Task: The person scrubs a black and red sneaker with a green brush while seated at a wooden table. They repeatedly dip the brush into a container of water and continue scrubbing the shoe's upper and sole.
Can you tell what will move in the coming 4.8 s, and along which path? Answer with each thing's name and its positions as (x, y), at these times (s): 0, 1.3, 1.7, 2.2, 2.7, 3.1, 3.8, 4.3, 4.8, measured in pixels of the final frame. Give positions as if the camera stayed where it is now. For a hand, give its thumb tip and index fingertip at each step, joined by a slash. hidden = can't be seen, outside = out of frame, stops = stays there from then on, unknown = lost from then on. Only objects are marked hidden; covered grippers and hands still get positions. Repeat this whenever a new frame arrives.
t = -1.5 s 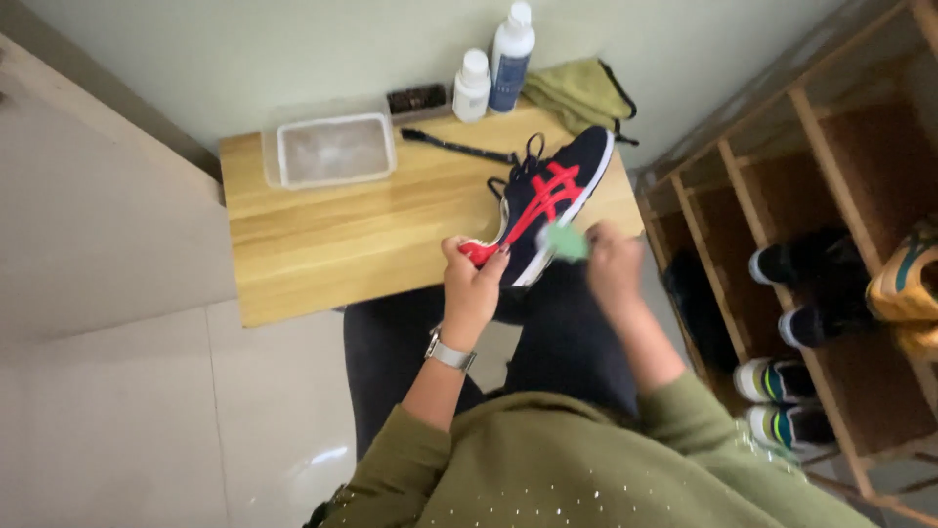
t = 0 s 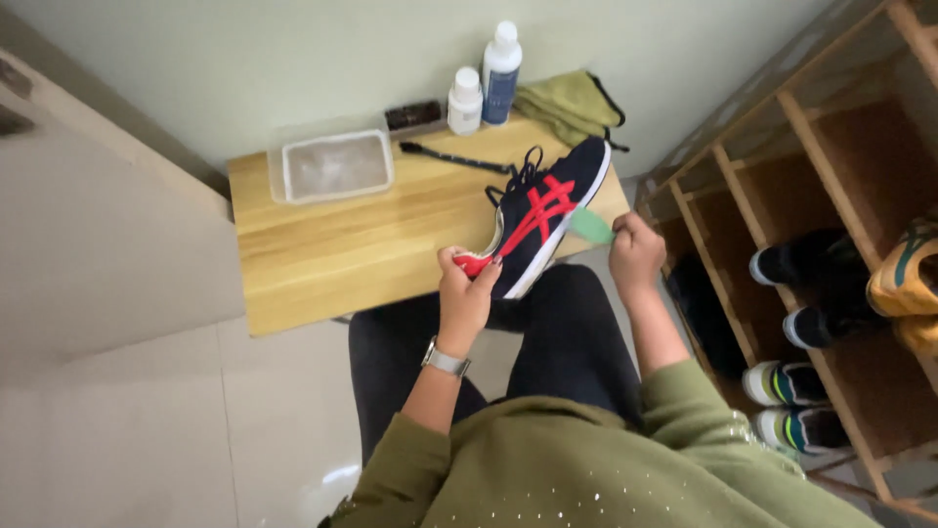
black and red sneaker: (536, 216) (557, 225) (555, 223) (555, 227) (548, 223) (547, 226) (553, 208) (557, 216) (558, 214)
green scrub brush: (595, 227) (618, 196) (639, 175) (648, 173) (600, 214) (628, 206) (577, 246) (646, 173) (640, 200)
left hand: (497, 260)/(467, 253) (515, 266)/(483, 249) (514, 265)/(481, 249) (507, 267)/(476, 250) (503, 262)/(473, 247) (503, 264)/(472, 250) (507, 262)/(481, 248) (510, 274)/(492, 262) (510, 269)/(496, 255)
right hand: (626, 231)/(615, 227) (655, 189)/(643, 191) (674, 186)/(660, 181) (682, 181)/(665, 177) (650, 194)/(634, 199) (665, 185)/(654, 194) (630, 214)/(612, 225) (684, 184)/(667, 180) (674, 208)/(659, 203)

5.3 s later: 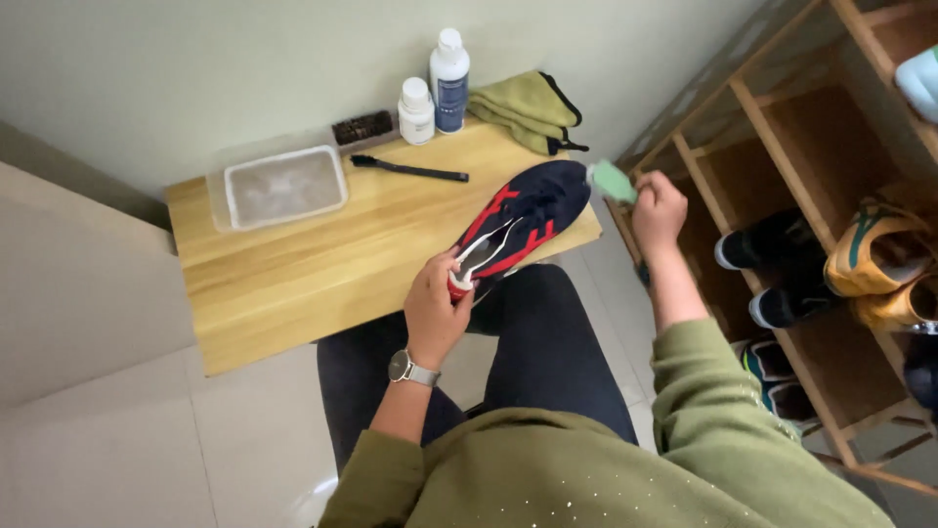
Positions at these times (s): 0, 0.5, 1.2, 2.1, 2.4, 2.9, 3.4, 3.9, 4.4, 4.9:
black and red sneaker: (520, 223) (521, 232) (522, 225) (535, 285) (539, 285) (547, 286) (549, 278) stops
green scrub brush: (617, 183) (612, 196) (571, 282) (563, 247) (572, 243) (582, 233) (577, 275) (589, 265) (590, 257) (571, 282)
left hand: (474, 287)/(459, 273) (474, 288)/(456, 272) (481, 289)/(449, 251) (536, 316)/(537, 317) (546, 322)/(542, 325) (540, 317)/(540, 310) (544, 326)/(552, 310) (546, 324)/(557, 296) (541, 321)/(544, 318) (530, 316)/(534, 297)
right hand: (651, 188)/(636, 187) (643, 189)/(632, 197) (601, 267)/(592, 279) (590, 199)/(583, 181) (594, 198)/(585, 194) (606, 199)/(598, 193) (601, 223)/(582, 224) (619, 220)/(605, 215) (613, 219)/(606, 213) (624, 234)/(614, 230)

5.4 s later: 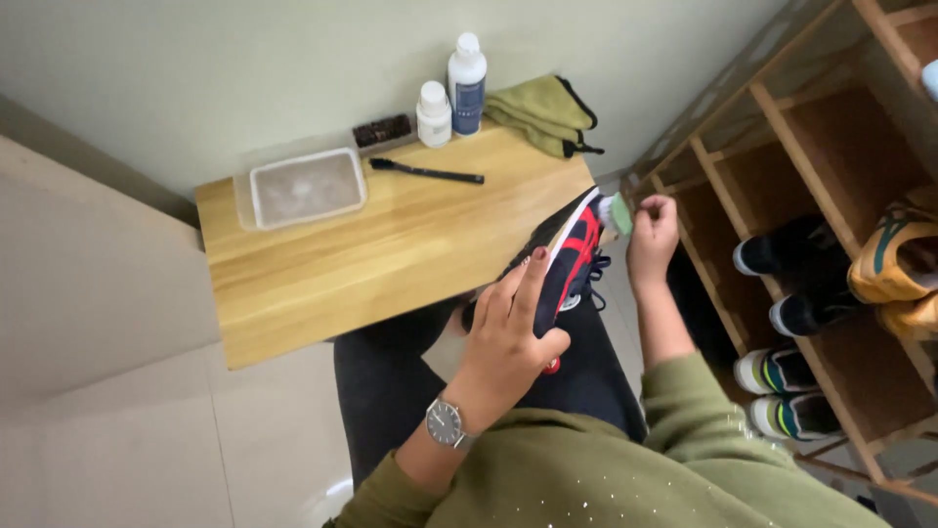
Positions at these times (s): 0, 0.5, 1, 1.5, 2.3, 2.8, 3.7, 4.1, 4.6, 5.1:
black and red sneaker: (563, 268) (559, 267) (553, 265) (547, 259) (533, 251) (535, 253) (509, 227) stops
green scrub brush: (620, 216) (584, 250) (583, 227) (592, 218) (572, 228) (570, 230) (609, 236) (607, 252) (595, 265) (574, 270)
left hand: (545, 313)/(554, 284) (533, 307)/(546, 293) (536, 305)/(541, 326) (527, 307)/(536, 328) (511, 312)/(517, 317) (498, 314)/(507, 317) (534, 388)/(527, 364) (521, 359)/(531, 357) (523, 362)/(517, 359) (489, 304)/(438, 253)
right hand: (646, 213)/(646, 203) (619, 221)/(607, 218) (622, 217)/(612, 207) (622, 211)/(614, 199) (616, 214)/(606, 201) (608, 209)/(599, 201) (639, 221)/(630, 214) (638, 230)/(629, 225) (624, 241)/(616, 233) (607, 237)/(606, 231)

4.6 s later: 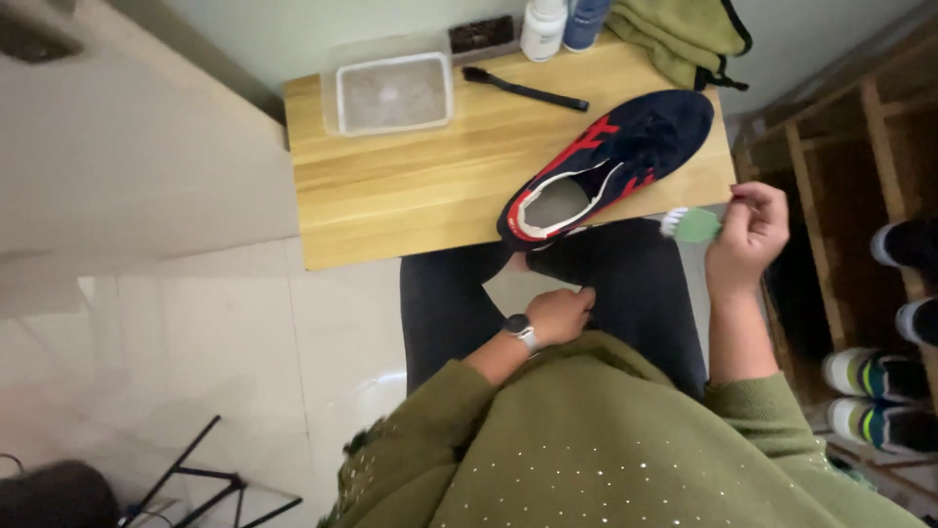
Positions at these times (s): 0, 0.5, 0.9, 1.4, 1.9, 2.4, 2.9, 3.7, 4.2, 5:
black and red sneaker: (605, 167) (607, 172) (589, 175) (598, 181) (603, 190) (611, 198) (600, 187) (608, 183) (611, 183) (606, 169)
green scrub brush: (698, 226) (670, 227) (632, 212) (591, 245) (670, 180) (688, 176) (698, 170) (512, 128) (506, 145) (469, 82)
left hand: (587, 315)/(582, 310) (567, 251)/(521, 187) (561, 243)/(527, 218) (552, 234)/(527, 217) (572, 246)/(541, 226) (574, 252)/(540, 223) (552, 248)/(530, 207) (548, 250)/(524, 198) (543, 253)/(521, 197) (513, 205)/(514, 194)
right hand: (744, 202)/(736, 192) (722, 194)/(724, 188) (695, 165)/(687, 168) (648, 199)/(635, 200) (742, 153)/(752, 142) (752, 154)/(753, 143) (762, 164)/(767, 147) (538, 101)/(536, 100) (539, 131)/(536, 127) (502, 80)/(508, 80)

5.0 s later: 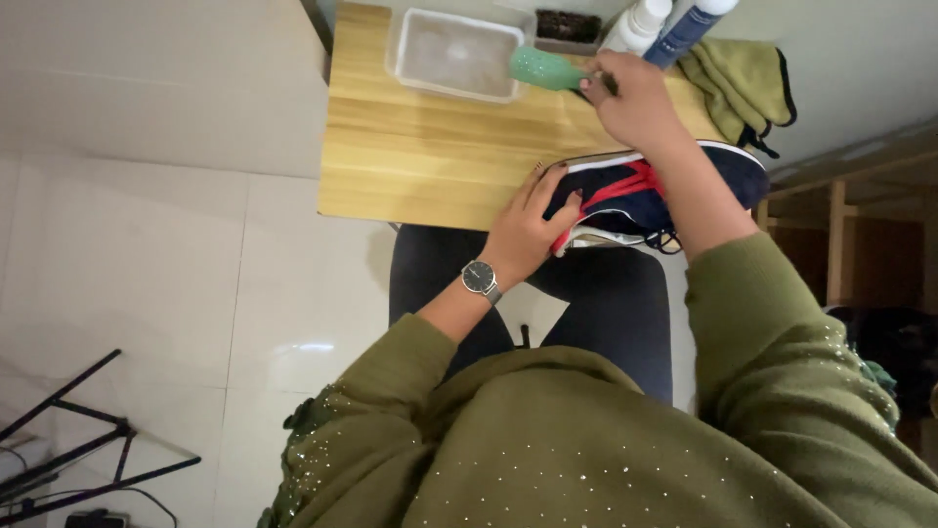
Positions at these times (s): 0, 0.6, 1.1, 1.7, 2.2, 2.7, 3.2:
black and red sneaker: (645, 197) (641, 193) (640, 190) (643, 189) (652, 193) (645, 186) (672, 176)
green scrub brush: (551, 70) (496, 60) (493, 55) (515, 17) (504, 64) (573, 31) (745, 185)
left hand: (568, 206)/(576, 196) (564, 212)/(572, 194) (560, 213)/(571, 192) (557, 218)/(572, 190) (552, 218)/(576, 192) (556, 230)/(564, 184) (608, 247)/(584, 185)
right hand: (587, 79)/(590, 81) (527, 72)/(519, 59) (527, 69)/(523, 69) (554, 39)/(542, 30) (536, 83)/(534, 83) (596, 70)/(597, 56) (748, 215)/(749, 205)

